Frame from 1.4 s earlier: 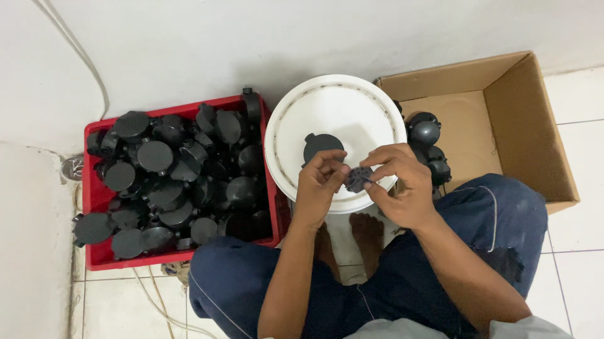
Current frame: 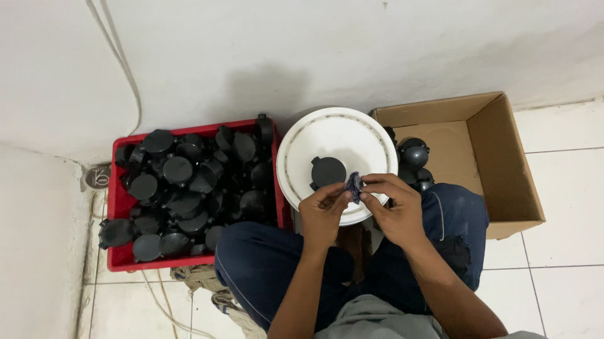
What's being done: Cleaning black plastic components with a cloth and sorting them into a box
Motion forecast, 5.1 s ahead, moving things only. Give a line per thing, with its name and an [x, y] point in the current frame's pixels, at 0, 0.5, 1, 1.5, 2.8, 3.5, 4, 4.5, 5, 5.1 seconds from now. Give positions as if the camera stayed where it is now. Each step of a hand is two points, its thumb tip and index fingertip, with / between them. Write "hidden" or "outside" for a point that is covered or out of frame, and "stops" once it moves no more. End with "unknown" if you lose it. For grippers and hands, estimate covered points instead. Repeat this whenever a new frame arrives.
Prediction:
small gray patterned cloth: [354, 186] [354, 187] [356, 203] [374, 181] [350, 158] [358, 162] [356, 161] [363, 169] [364, 168] [373, 164]
round black plastic component: [328, 173] [328, 173] [328, 173] [330, 173] [342, 174] [344, 173] [344, 173] [346, 173] [339, 172] [340, 173]
left hand: [352, 195]/[346, 185] [343, 197]/[340, 189] [349, 204]/[347, 199] [340, 195]/[327, 158] [350, 182]/[338, 166] [352, 182]/[339, 166] [353, 184]/[340, 169] [354, 183]/[338, 169] [348, 181]/[330, 166] [345, 182]/[326, 167]
right hand: [361, 195]/[362, 192] [363, 194]/[359, 180] [353, 197]/[352, 193] [373, 178]/[372, 171] [362, 165]/[349, 159] [368, 170]/[355, 159] [369, 172]/[356, 162] [369, 176]/[364, 161] [373, 173]/[368, 158] [376, 168]/[375, 153]

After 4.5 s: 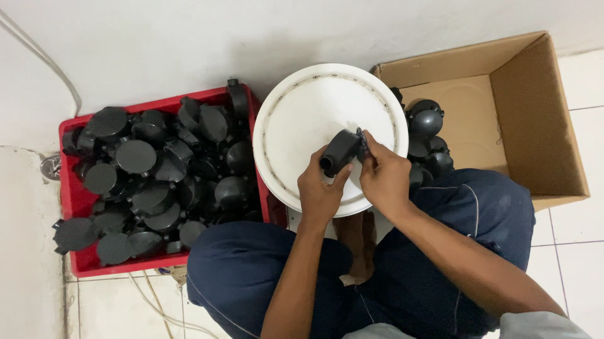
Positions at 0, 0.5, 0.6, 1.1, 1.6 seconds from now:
small gray patterned cloth: [362, 145] [363, 145] [375, 139] [369, 149] [365, 154]
left hand: [350, 165]/[329, 146] [343, 163]/[318, 143] [339, 165]/[313, 145] [352, 177]/[340, 146] [350, 169]/[339, 147]
right hand: [370, 154]/[363, 134] [375, 150]/[369, 131] [379, 143]/[377, 122] [380, 147]/[368, 139] [374, 152]/[358, 149]

